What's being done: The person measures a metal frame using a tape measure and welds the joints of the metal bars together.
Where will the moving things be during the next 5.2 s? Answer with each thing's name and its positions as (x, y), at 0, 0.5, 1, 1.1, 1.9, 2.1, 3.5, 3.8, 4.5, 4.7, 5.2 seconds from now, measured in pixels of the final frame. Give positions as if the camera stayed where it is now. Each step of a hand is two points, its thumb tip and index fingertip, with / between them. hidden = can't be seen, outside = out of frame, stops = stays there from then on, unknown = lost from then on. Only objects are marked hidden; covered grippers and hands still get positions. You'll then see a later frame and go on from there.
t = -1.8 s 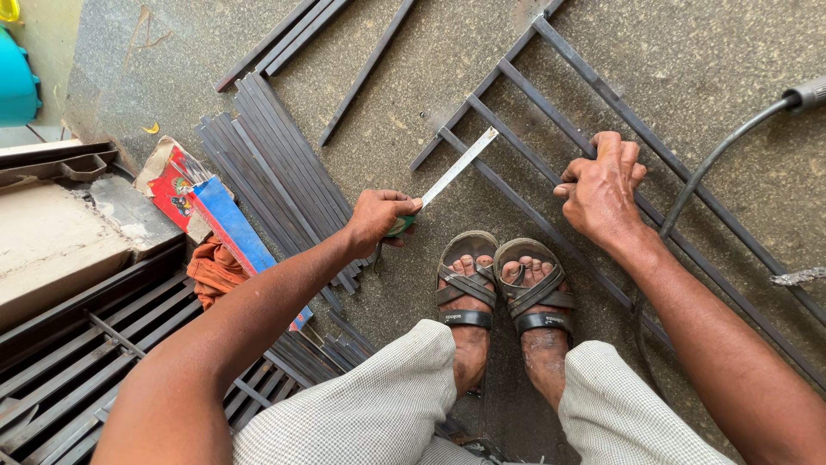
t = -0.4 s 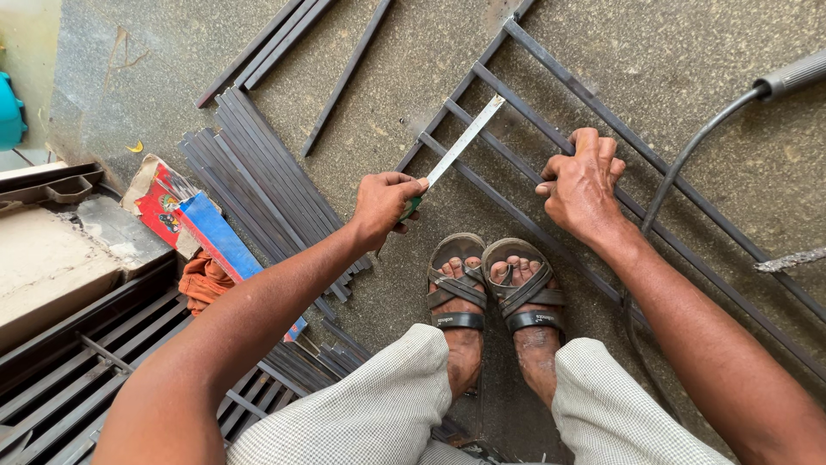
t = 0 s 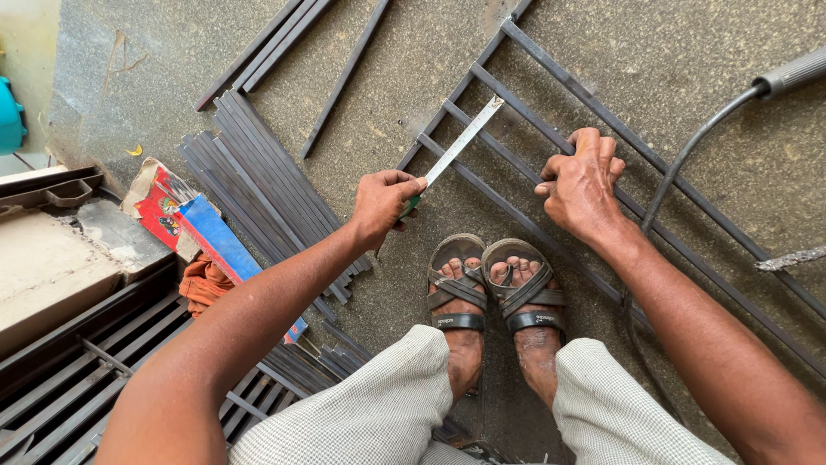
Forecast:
white and green tape measure: (408, 205) (408, 205) (408, 205) (407, 204) (435, 171) (434, 172) hidden (377, 257) stops
welding electrode holder with black cable: (803, 70) (803, 70) (803, 70) (803, 70) (803, 70) (803, 70) (803, 70) (803, 70) (803, 70) outside (818, 51)
left hand: (423, 182)/(420, 190) (424, 181)/(421, 189) (423, 180)/(420, 188) (422, 181)/(419, 188) (448, 151)/(444, 160) (448, 151)/(444, 160) (520, 157)/(490, 170) (523, 165)/(528, 122) (517, 156)/(537, 106) (519, 149)/(532, 114) (537, 140)/(530, 121)
right hand: (537, 190)/(547, 183) (539, 189)/(548, 183) (539, 189)/(546, 184) (539, 189)/(546, 184) (537, 191)/(546, 183) (538, 191)/(545, 183) (538, 194)/(543, 182) (539, 193)/(543, 179) (629, 131)/(643, 125) (761, 63)/outside (819, 46)/outside

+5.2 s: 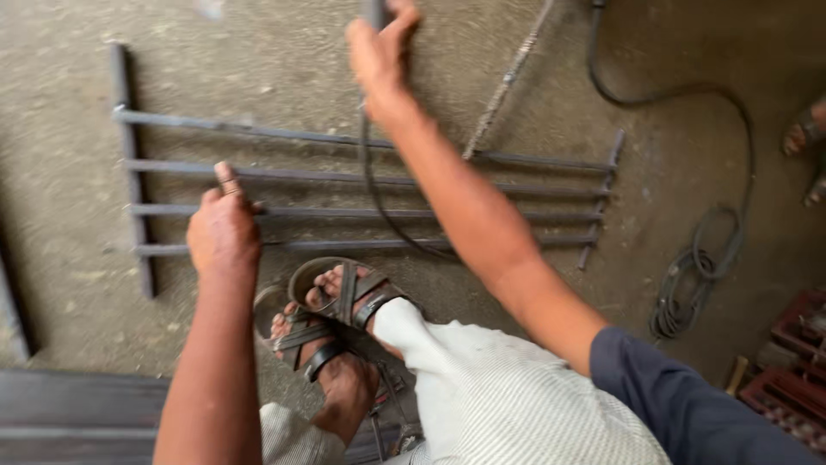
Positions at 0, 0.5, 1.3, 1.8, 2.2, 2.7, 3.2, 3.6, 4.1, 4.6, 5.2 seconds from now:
welding electrode holder with black cable: (378, 13) (165, 170) (164, 196) (155, 187) (161, 192) (155, 191) (159, 190) (158, 188) (141, 200) (121, 254) (143, 269)
left hand: (241, 189)/(226, 176) (236, 226)/(234, 222) (248, 204)/(243, 195) (262, 204)/(257, 198) (265, 215)/(259, 211) (263, 213)/(258, 209) (263, 211)/(263, 205) (261, 199)/(262, 199) (268, 204)/(264, 199) (275, 211)/(265, 192) (280, 212)/(266, 179)
right hand: (346, 23)/(397, 15) (216, 210)/(196, 193) (186, 215)/(125, 178) (185, 199)/(120, 180) (179, 192)/(120, 184) (173, 188)/(117, 180) (173, 183)/(123, 174) (174, 181)/(123, 171) (164, 211)/(108, 188) (154, 272)/(87, 254) (174, 286)/(115, 267)

